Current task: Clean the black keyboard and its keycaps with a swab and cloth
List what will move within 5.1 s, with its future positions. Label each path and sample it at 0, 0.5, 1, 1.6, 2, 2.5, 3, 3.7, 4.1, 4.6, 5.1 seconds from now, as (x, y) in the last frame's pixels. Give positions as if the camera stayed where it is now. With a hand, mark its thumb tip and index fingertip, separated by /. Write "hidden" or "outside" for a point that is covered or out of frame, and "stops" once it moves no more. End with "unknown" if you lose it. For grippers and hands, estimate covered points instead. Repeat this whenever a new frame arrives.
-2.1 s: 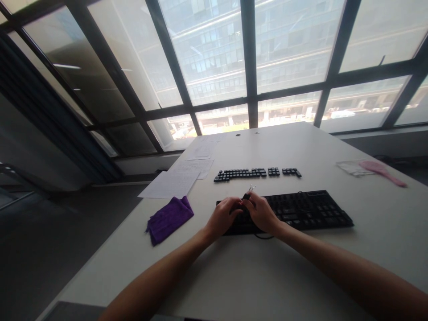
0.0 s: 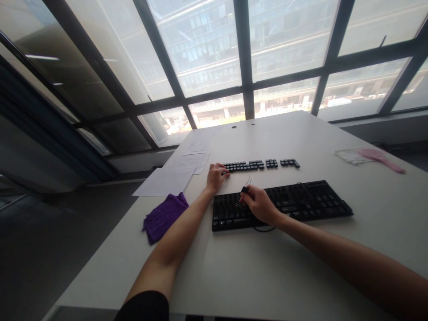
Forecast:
black keycap: hidden hidden hidden hidden hidden (245, 200) (219, 184) (228, 182) (230, 179) (228, 173) (227, 172)
left hand: (228, 174)/(228, 173) (227, 172)/(227, 169) (241, 201)/(244, 205) (246, 213)/(246, 210) (247, 208)/(247, 202) (246, 207)/(249, 202) (222, 186)/(223, 183) (228, 182)/(230, 182) (232, 179)/(234, 178) (231, 174)/(232, 172) (231, 173)/(232, 171)
right hand: (242, 194)/(242, 198) (245, 188)/(246, 191) (244, 197)/(245, 201) (248, 202)/(248, 207) (249, 196)/(249, 200) stops

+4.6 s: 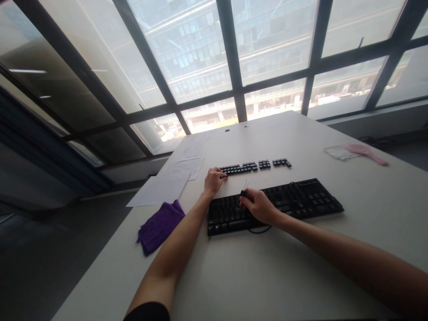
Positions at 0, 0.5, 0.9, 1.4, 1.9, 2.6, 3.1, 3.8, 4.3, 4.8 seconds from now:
wire keycap puller with black handle: (243, 193) (244, 193) (248, 187) (243, 197) (247, 196) (247, 191) (248, 190) (247, 190) (247, 190) (251, 185)
black keycap: hidden hidden hidden hidden hidden (242, 203) (243, 202) (226, 183) (224, 175) hidden
left hand: (226, 177)/(227, 176) (226, 177)/(227, 175) (224, 175)/(225, 171) (238, 206)/(244, 206) (247, 212)/(247, 209) (243, 207)/(243, 197) (244, 208)/(248, 204) (229, 183)/(230, 183) (229, 176)/(229, 176) (231, 181)/(234, 180)
right hand: (241, 199)/(242, 203) (241, 198)/(242, 203) (245, 192)/(246, 196) (243, 201)/(244, 205) (247, 202)/(248, 206) (245, 196)/(245, 198) (245, 195)/(248, 199) (245, 195)/(246, 200) (244, 196)/(246, 200) (248, 189)/(249, 193)

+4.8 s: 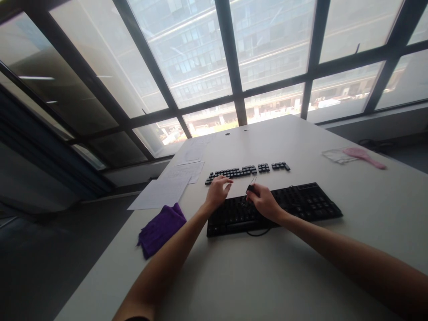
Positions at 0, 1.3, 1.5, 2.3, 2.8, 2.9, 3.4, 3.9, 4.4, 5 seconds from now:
wire keycap puller with black handle: (251, 188) (255, 195) (255, 194) (254, 195) (253, 195) (253, 195) (253, 195) (253, 194) (261, 188) (252, 201)
black keycap: hidden hidden hidden (249, 206) (221, 187) (225, 186) (230, 178) (228, 177) hidden hidden
left hand: (230, 184)/(234, 183) (252, 211)/(252, 208) (250, 210)/(250, 204) (250, 212)/(254, 206) (225, 189)/(225, 187) (227, 188)/(227, 186) (233, 180)/(234, 179) (231, 179)/(232, 177) (239, 184)/(241, 182) (248, 209)/(253, 210)
right hand: (247, 192)/(248, 196) (253, 200)/(253, 204) (252, 199)/(252, 202) (251, 201)/(253, 204) (250, 199)/(251, 204) (251, 200)/(251, 204) (250, 200)/(251, 204) (251, 200)/(251, 204) (257, 192)/(259, 197) (254, 207)/(253, 210)

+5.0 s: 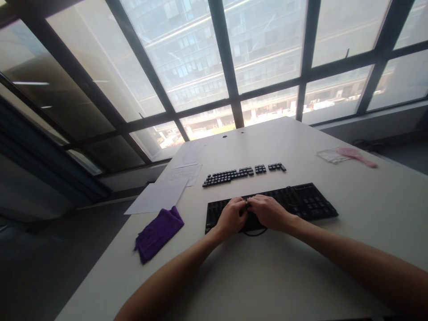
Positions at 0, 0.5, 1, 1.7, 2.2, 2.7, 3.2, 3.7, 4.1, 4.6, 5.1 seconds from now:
wire keycap puller with black handle: (249, 202) (255, 198) (255, 197) (254, 193) stops
black keycap: hidden hidden hidden hidden (248, 203) (250, 203) (227, 186) (231, 181) (230, 178) (229, 178) hidden
left hand: (245, 211)/(250, 211) (254, 213)/(254, 210) (253, 212)/(254, 210) (249, 207)/(251, 202) (249, 206)/(250, 200) (251, 208)/(254, 205) (229, 189)/(230, 187) (234, 182)/(235, 181) (233, 180)/(233, 179) (232, 179)/(232, 176) (249, 205)/(254, 204)
right hand: (251, 208)/(250, 211) (254, 202)/(256, 207) (255, 203)/(255, 208) (253, 198)/(252, 201) (252, 196)/(254, 199) (252, 196)/(253, 199) (252, 194)/(253, 200) (252, 195)/(252, 200) (251, 196)/(252, 201) (253, 194)/(254, 199) (255, 197)/(257, 201)

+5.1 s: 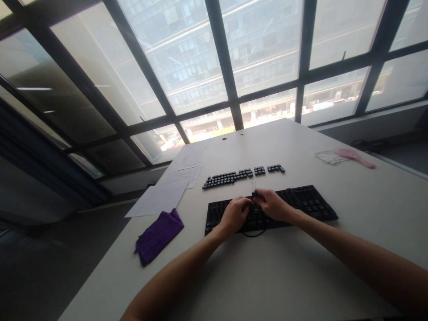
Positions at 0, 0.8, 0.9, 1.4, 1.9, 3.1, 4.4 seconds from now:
wire keycap puller with black handle: (254, 193) (262, 193) (261, 194) (261, 193) (262, 192) (261, 193) (266, 187)
black keycap: hidden hidden hidden (255, 204) (257, 202) (232, 179) (231, 181)
left hand: (249, 207)/(254, 206) (259, 212)/(258, 208) (259, 212)/(258, 208) (257, 209)/(258, 204) (254, 204)/(257, 201) (235, 181)/(236, 180) (235, 183)/(235, 176)
right hand: (254, 199)/(256, 203) (260, 200)/(260, 205) (260, 200)/(260, 205) (258, 198)/(259, 202) (259, 196)/(260, 200) (258, 197)/(258, 202) (262, 192)/(263, 196)

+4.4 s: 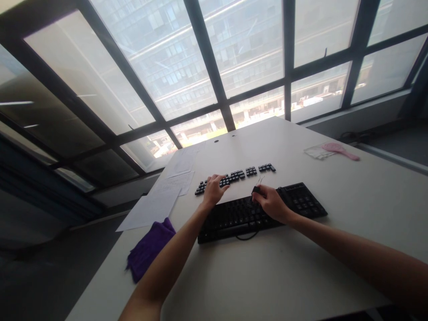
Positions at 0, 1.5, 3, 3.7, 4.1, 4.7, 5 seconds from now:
wire keycap puller with black handle: (256, 189) (255, 194) (255, 194) (258, 190) (254, 199) (259, 196) (259, 193)
black keycap: hidden (249, 204) (229, 182) hidden hidden hidden hidden
left hand: (228, 186)/(227, 179) (251, 210)/(251, 203) (232, 184)/(232, 182) (244, 195)/(249, 194) (251, 209)/(256, 210) (261, 212)/(260, 208) (259, 209)/(258, 205)
right hand: (253, 194)/(254, 198) (253, 199)/(253, 200) (253, 198)/(255, 203) (257, 195)/(259, 199) (257, 205)/(256, 207) (259, 201)/(261, 206) (258, 198)/(259, 203)

